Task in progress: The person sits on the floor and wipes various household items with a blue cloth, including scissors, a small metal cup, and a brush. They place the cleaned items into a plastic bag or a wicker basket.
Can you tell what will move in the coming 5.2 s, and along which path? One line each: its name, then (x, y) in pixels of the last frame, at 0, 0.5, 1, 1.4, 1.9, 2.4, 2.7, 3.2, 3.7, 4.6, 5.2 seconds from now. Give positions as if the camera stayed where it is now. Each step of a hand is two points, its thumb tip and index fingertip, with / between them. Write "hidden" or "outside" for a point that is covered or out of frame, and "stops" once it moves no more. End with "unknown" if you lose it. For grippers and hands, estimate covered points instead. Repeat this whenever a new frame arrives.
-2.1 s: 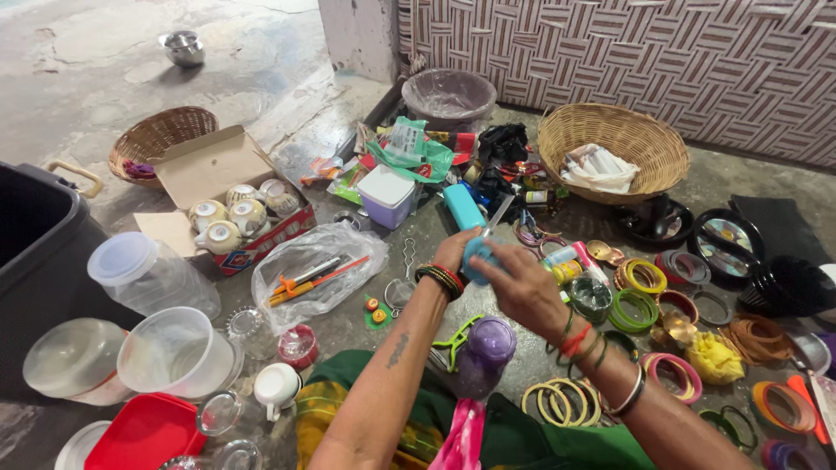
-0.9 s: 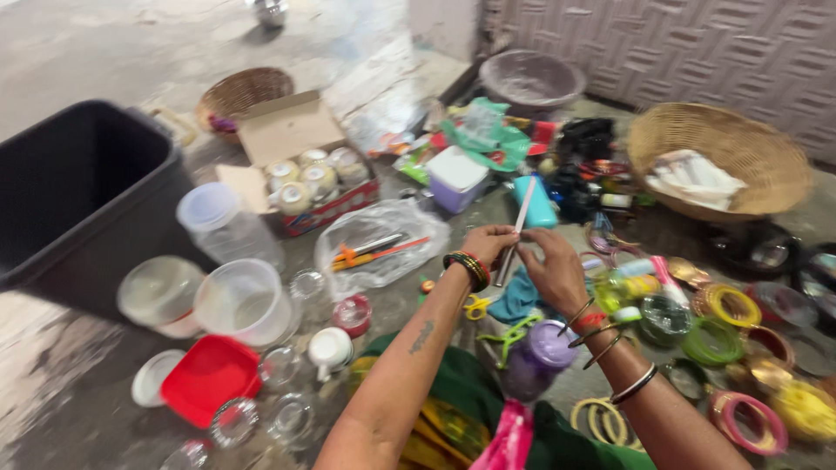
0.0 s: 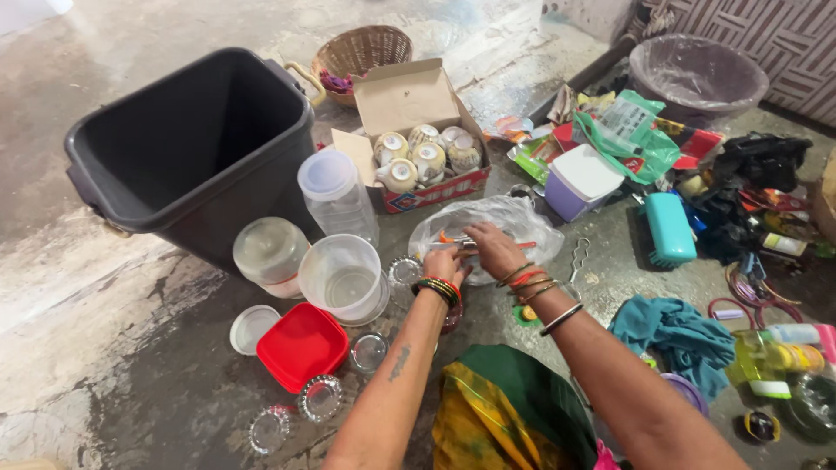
blue cloth: (673, 337) (673, 337) (692, 345) (661, 338) (783, 356) outside outside (814, 429) outside outside outside
metal tea strainer: (576, 268) (576, 268) (576, 268) (592, 290) (750, 317) outside outside outside (834, 451) (785, 402) (771, 366)
left hand: (458, 249)/(459, 241) (587, 269)/(589, 265) (624, 322)/(619, 289) (577, 303)/(573, 284) (683, 270)/(692, 283) (749, 314)/(760, 309) (765, 332)/(754, 339) (744, 319)/(759, 339) (742, 336)/(772, 349) (737, 325)/(701, 334) (719, 310)/(726, 318)
right hand: (478, 250)/(466, 229) (603, 276)/(593, 257) (641, 350)/(671, 303) (651, 328)/(644, 309) (714, 336)/(719, 308) (773, 366)/(775, 332) (739, 424)/(742, 411) (750, 377)/(755, 350) (832, 370)/outside outside (790, 366)/(811, 336)

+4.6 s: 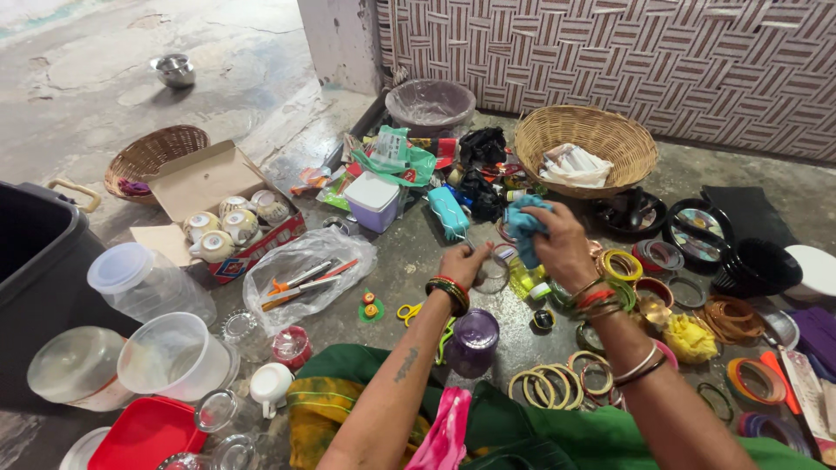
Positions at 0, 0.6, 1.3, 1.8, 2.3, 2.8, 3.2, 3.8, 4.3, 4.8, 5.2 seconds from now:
blue cloth: (525, 226) (488, 236) (486, 233) (492, 230) (496, 229) (478, 233) (456, 286) stops
metal tea strainer: (490, 273) (477, 254) (484, 256) (484, 253) (468, 237) (468, 247) (411, 242) (326, 267) (304, 264) stops
left hand: (488, 245)/(478, 263) (477, 240)/(484, 244) (488, 254)/(492, 243) (483, 246)/(488, 241) (446, 231)/(461, 228) (454, 228)/(462, 230) (394, 232)/(403, 229) (317, 276)/(318, 270) (289, 274)/(282, 272) (314, 267)/(298, 254) (369, 264)/(355, 248)
right hand: (534, 235)/(523, 212) (501, 252)/(498, 228) (507, 237)/(495, 226) (500, 245)/(489, 226) (496, 250)/(491, 230) (493, 248)/(481, 225) (438, 249)/(428, 232) (344, 259)/(338, 249) (330, 271)/(316, 265) (323, 265)/(307, 249) (371, 263)/(358, 248)

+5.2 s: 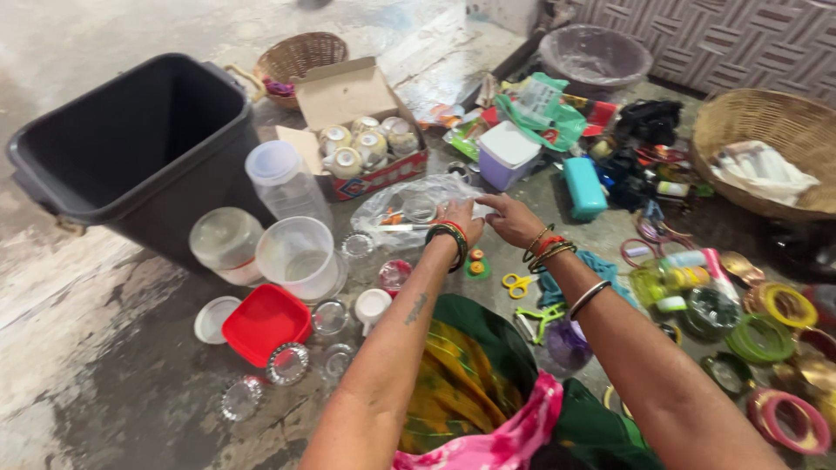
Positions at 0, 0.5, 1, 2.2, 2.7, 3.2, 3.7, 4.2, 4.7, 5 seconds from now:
blue cloth: (581, 277) (564, 269) (589, 272) (647, 225) (666, 234) (605, 254) (619, 232) (656, 243) (630, 236) (639, 239)
yellow-handled scissors: (519, 283) hidden hidden (597, 247) (597, 238) (602, 219) (602, 236) (602, 253) (614, 254) (617, 251)
left hand: (481, 219)/(470, 198) (542, 269)/(535, 256) (524, 280)/(516, 268) (596, 242)/(600, 228) (594, 218)/(607, 224) (589, 208)/(608, 211) (609, 244)/(607, 244) (598, 241)/(601, 250) (616, 260)/(626, 249) (614, 257)/(621, 243)
right hand: (488, 219)/(479, 200) (556, 276)/(545, 247) (604, 274)/(600, 263) (648, 223)/(646, 192) (682, 206)/(680, 194) (614, 251)/(612, 229) (638, 253)/(629, 230) (670, 228)/(668, 212) (635, 242)/(643, 225) (650, 242)/(650, 218)

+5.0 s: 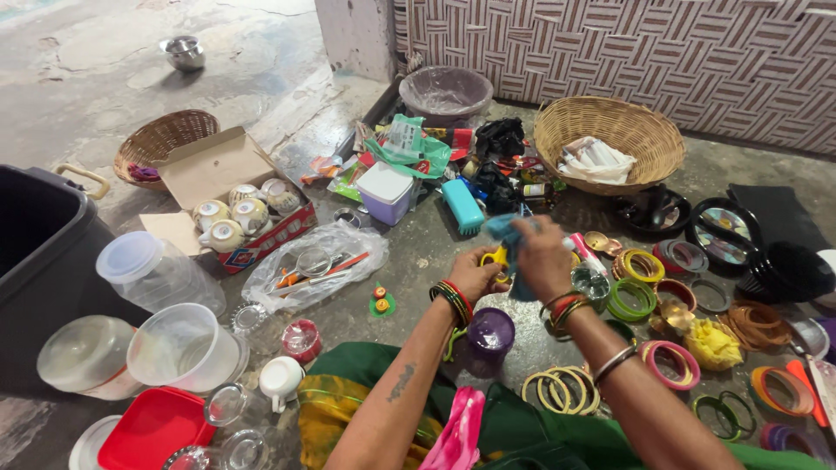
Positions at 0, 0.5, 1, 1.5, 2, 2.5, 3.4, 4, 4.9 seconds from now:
blue cloth: (509, 243) (479, 239) (491, 238) (456, 249) (462, 272) (462, 272) (455, 288) (452, 268) (451, 252)
yellow-handled scissors: (496, 258) (483, 257) (469, 255) (400, 261) (305, 254) (282, 274) (301, 275) stops
lime green peeler: (453, 341) (453, 341) (453, 341) (453, 341) (453, 341) (453, 341) (453, 341) (454, 299) (444, 241)
left hand: (498, 264)/(501, 250) (489, 265)/(495, 253) (469, 257)/(466, 251) (404, 260)/(406, 257) (312, 263)/(307, 259) (319, 296)/(318, 291) (433, 280)/(432, 278) (447, 312)/(440, 301) (442, 243)/(451, 247)
right hand: (516, 244)/(508, 223) (507, 245)/(494, 229) (500, 246)/(487, 230) (470, 254)/(468, 241) (347, 248)/(342, 244) (343, 268)/(329, 263) (450, 285)/(437, 269) (480, 280)/(472, 267) (456, 241)/(453, 220)

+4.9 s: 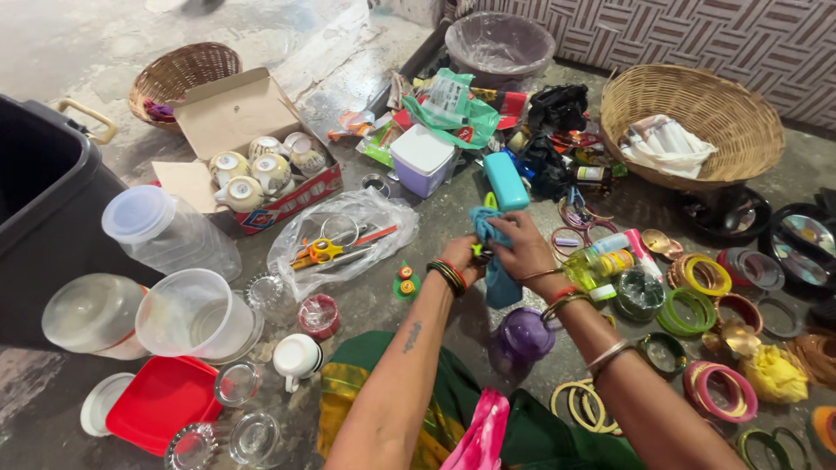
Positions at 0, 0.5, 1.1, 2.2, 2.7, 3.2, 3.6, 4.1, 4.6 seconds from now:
blue cloth: (494, 248) (518, 228) (527, 236) (537, 226) (557, 236) (531, 214) (519, 220) (514, 247) (500, 259)
lime green peeler: (485, 228) (507, 241) (506, 239) (526, 258) (531, 231) (506, 245) (501, 240) (504, 213) (500, 214)
left hand: (482, 230)/(491, 235) (500, 236)/(510, 237) (496, 227)/(507, 230) (528, 248)/(531, 236) (516, 240)/(527, 222) (500, 219)/(519, 228) (463, 206)/(512, 215) (470, 199)/(504, 207) (473, 202)/(503, 202)
right hand: (502, 235)/(502, 211) (516, 217)/(502, 200) (522, 229)/(505, 214) (558, 236)/(538, 217) (574, 227)/(562, 202) (542, 238)/(527, 222) (516, 247)/(499, 227) (514, 253)/(507, 239) (517, 255)/(499, 234)

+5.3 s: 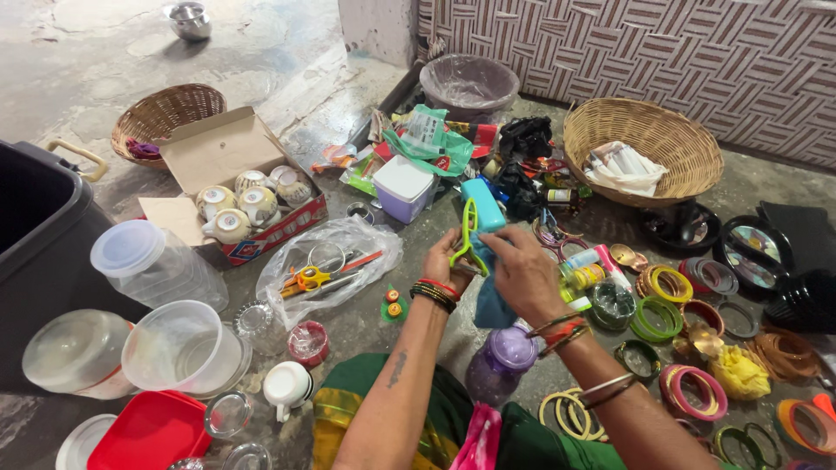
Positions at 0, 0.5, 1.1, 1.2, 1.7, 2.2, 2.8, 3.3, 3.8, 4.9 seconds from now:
blue cloth: (491, 285) (468, 282) (488, 277) (481, 269) (480, 263) (490, 262) (503, 258) (538, 235) (538, 239) (515, 223)
lime green peeler: (468, 243) (470, 232) (491, 243) (485, 230) (491, 218) (491, 230) (488, 236) (504, 252) (505, 233) (502, 250)
left hand: (454, 225)/(476, 221) (464, 233)/(474, 229) (479, 235)/(487, 233) (466, 221)/(489, 226) (454, 222)/(474, 216) (470, 225)/(484, 228) (487, 244)/(489, 227) (505, 263)/(507, 243) (491, 258)/(499, 233) (492, 265)/(497, 248)
right hand: (494, 260)/(479, 244) (494, 264)/(480, 244) (506, 247)/(500, 230) (497, 247)/(492, 226) (492, 253)/(480, 232) (503, 235)/(492, 217) (516, 230)/(503, 212) (559, 210)/(557, 191) (564, 214)/(567, 198) (530, 247)/(512, 226)

